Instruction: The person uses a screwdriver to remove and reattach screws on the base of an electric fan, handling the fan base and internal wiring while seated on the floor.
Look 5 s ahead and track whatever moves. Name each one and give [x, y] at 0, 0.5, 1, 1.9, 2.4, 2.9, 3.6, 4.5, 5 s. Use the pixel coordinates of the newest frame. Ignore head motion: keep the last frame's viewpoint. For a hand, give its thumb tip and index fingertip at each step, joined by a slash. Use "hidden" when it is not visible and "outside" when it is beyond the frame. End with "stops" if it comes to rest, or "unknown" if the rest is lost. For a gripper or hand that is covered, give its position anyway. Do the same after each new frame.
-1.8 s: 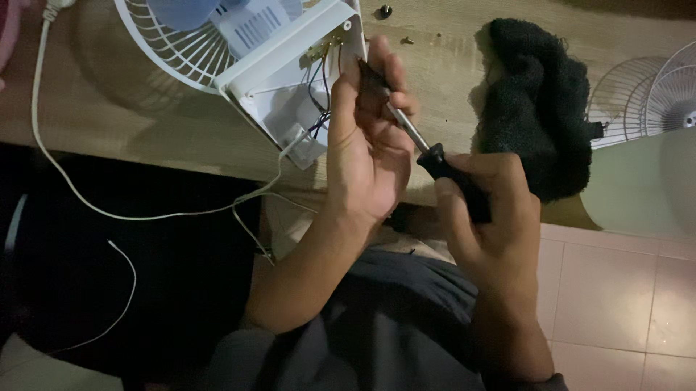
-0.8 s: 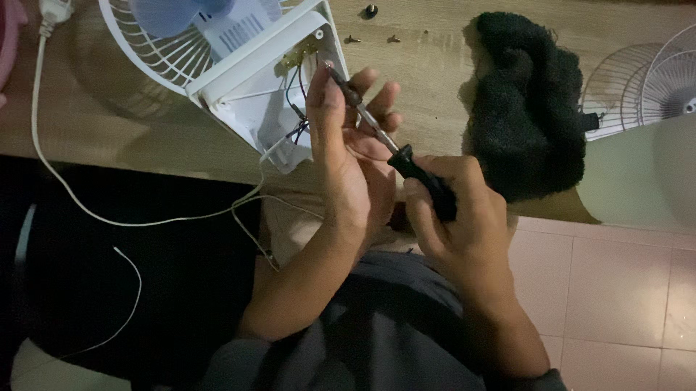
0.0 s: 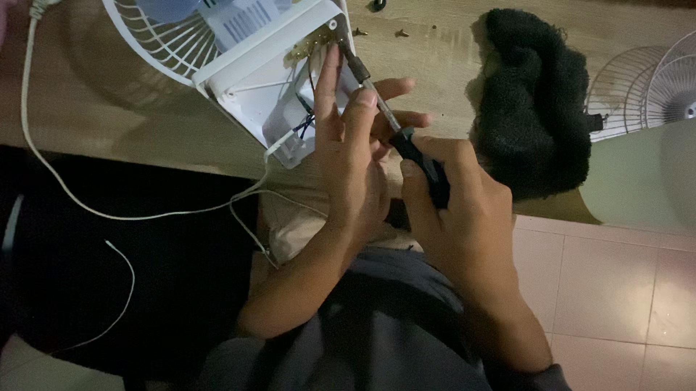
black-handled screwdriver: [400, 137] [398, 133] [396, 129] [394, 124] [400, 123] [405, 115] [438, 116] [402, 143] [361, 127]
white electric fan: [268, 67] [268, 67] [268, 67] [268, 67] [266, 52] [273, 56] [275, 41] [270, 62] [279, 62]
left hand: [367, 99]/[337, 43] [361, 97]/[336, 44] [358, 101]/[331, 45] [372, 150]/[374, 90] [321, 48]/outside [328, 32]/outside [344, 120]/[337, 112] [353, 147]/[341, 115] [353, 142]/[345, 112]
right hand: [409, 167]/[423, 148] [402, 158]/[420, 134] [401, 159]/[419, 139] [403, 150]/[418, 126] [406, 152]/[422, 127] [416, 141]/[434, 115] [447, 136]/[452, 111] [417, 173]/[445, 160] [367, 154]/[376, 136]

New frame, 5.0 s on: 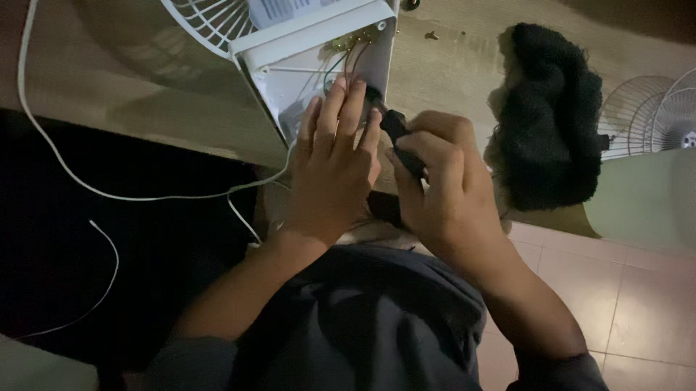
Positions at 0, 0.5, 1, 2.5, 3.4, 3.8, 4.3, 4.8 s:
black-handled screwdriver: [395, 125] [405, 101] [410, 90] [437, 164] [398, 125] [396, 111] [537, 115] [397, 66]
white electric fan: [313, 54] [314, 53] [316, 56] [314, 48] [307, 28] [304, 24] [304, 34] [302, 47]
left hand: [376, 142]/[375, 110] [370, 149]/[372, 106] [368, 149]/[369, 109] [332, 93]/[347, 78] [347, 53]/[351, 39] [349, 58]/[353, 43] [346, 106]/[349, 77] [293, 115]/[204, 49]
right hand: [396, 153]/[412, 134] [407, 122]/[433, 86] [409, 106]/[429, 53] [449, 190]/[503, 202] [395, 162]/[421, 166] [395, 143]/[426, 140] [591, 43]/[612, 14] [375, 88]/[366, 47]

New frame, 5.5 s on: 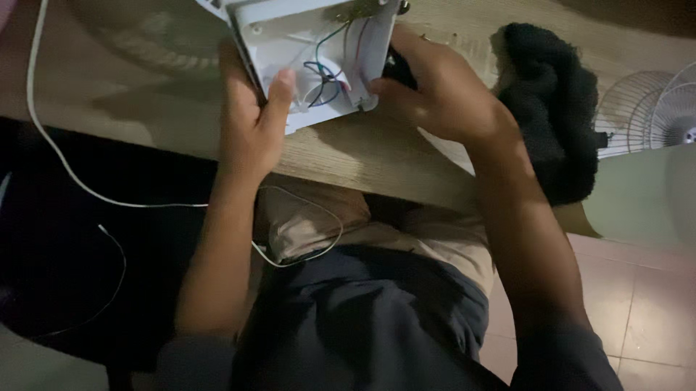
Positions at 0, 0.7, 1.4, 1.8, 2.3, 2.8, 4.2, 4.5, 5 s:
black-handled screwdriver: [398, 68] [408, 75] [397, 42] [421, 78] [442, 150] [461, 146] [421, 168] [418, 160] [487, 194]
white electric fan: [313, 46] [336, 46] [322, 27] [319, 32] [316, 36] [305, 13] stops
small metal screw: hidden hidden hidden hidden hidden hidden [384, 122] [396, 118] [416, 112]
left hand: [287, 74]/[270, 50] [312, 67]/[298, 46] [287, 32]/[279, 3] [287, 37]/[270, 1] [275, 60]/[246, 10] [376, 179]/[390, 163] [378, 132]/[386, 136] [363, 117]/[376, 117] [398, 113]/[419, 117]
right hand: [373, 90]/[369, 48] [382, 68]/[380, 36] [380, 49]/[387, 2] [390, 90]/[395, 52] [388, 153]/[390, 137] [420, 115]/[431, 108] [383, 141]/[393, 131] [388, 136]/[394, 128] [627, 364]/[549, 277]

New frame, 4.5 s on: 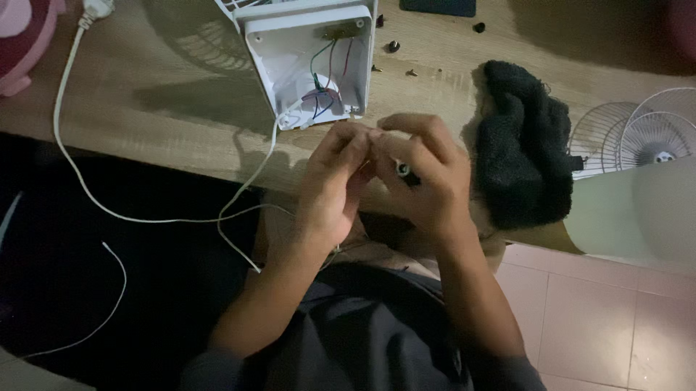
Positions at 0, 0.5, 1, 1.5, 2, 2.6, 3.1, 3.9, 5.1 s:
black-handled screwdriver: [407, 173] [470, 200] [375, 161] [389, 171] [393, 160] [401, 137] [393, 132] [389, 122] [465, 126]
white electric fan: [309, 49] [309, 49] [309, 49] [309, 49] [309, 49] [309, 49] [309, 49] [314, 49] [327, 23]
small metal screw: [386, 136] [403, 131] [324, 71] [340, 77] [350, 64] [360, 45] [362, 38] hidden hidden
left hand: [357, 135]/[368, 135] [387, 132]/[407, 135] [313, 82]/[341, 83] [325, 79]/[345, 74] [337, 71]/[357, 71] [351, 63]/[365, 45] [351, 48]/[374, 41] [360, 49]/[381, 38] [360, 68]/[361, 53]
right hand: [379, 152]/[384, 144] [603, 348]/[528, 273] [401, 213]/[406, 172] [412, 215]/[416, 183] [416, 206]/[417, 168] [418, 187]/[427, 151] [402, 185]/[415, 147] [392, 171]/[405, 135] [498, 178]/[488, 145]

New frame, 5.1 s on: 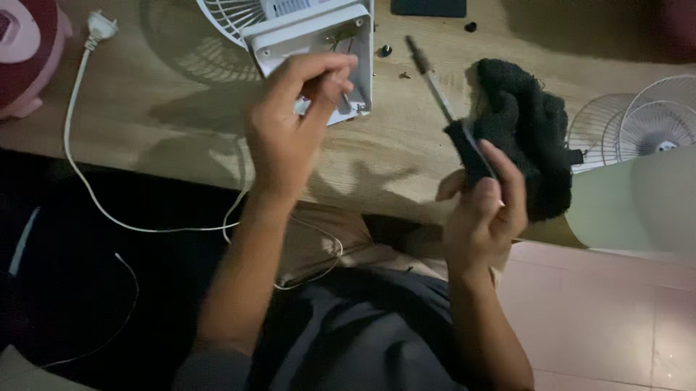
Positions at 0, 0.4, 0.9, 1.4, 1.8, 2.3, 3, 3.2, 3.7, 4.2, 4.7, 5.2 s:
black-handled screwdriver: [457, 130] [436, 123] [435, 121] [431, 120] [428, 120] [421, 122] [415, 122] [417, 122] [420, 121] [418, 121] [411, 122] [392, 139]
white electric fan: [308, 41] [332, 31] [334, 29] [324, 30] [320, 27] [320, 27] [310, 30] [307, 30] [305, 28] [301, 21] [290, 12] [287, 16]
left hand: [344, 81]/[343, 68] [362, 71]/[372, 54] [351, 36]/[367, 26] [353, 48]/[360, 49] [348, 39]/[359, 40] [353, 37]/[361, 42] [344, 38]/[348, 46] [346, 41]/[340, 45] [345, 54]/[344, 54] [333, 39]/[335, 33] [330, 29]/[326, 22] [325, 36]/[323, 17]
right hand: [492, 182]/[482, 148] [470, 169]/[460, 139] [469, 169]/[458, 141] [463, 166]/[455, 138] [459, 166]/[450, 140] [448, 170]/[445, 140] [446, 166]/[440, 140] [447, 167]/[441, 139] [452, 165]/[444, 136] [451, 164]/[441, 138] [438, 161]/[432, 134] [408, 172]/[420, 139]

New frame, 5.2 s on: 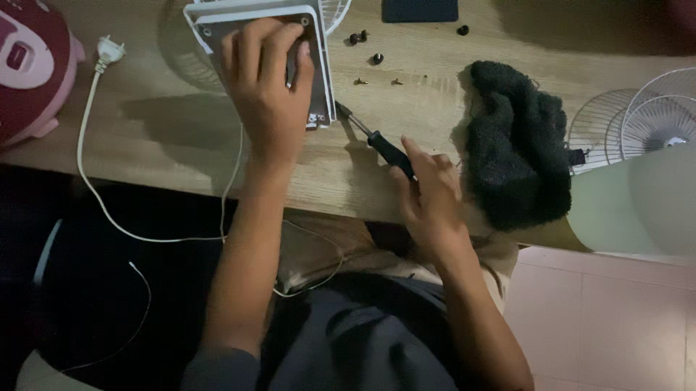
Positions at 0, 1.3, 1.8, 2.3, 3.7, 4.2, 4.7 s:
black-handled screwdriver: [377, 141] hidden hidden hidden [376, 127] stops
white electric fan: [266, 33] [305, 77] [271, 97] [264, 115] [249, 103] [275, 66] [266, 61]
left hand: [303, 48]/[298, 32] [271, 122]/[265, 103] [223, 133]/[211, 93] [182, 109]/[179, 52] [284, 231]/[183, 114] [281, 206]/[273, 46] [231, 76]/[198, 36]
right hand: [395, 173]/[405, 140] [359, 94]/[359, 86] [347, 108]/[346, 75] [327, 139]/[328, 61] [303, 183]/[280, 186] [309, 179]/[300, 118] [311, 167]/[280, 129]

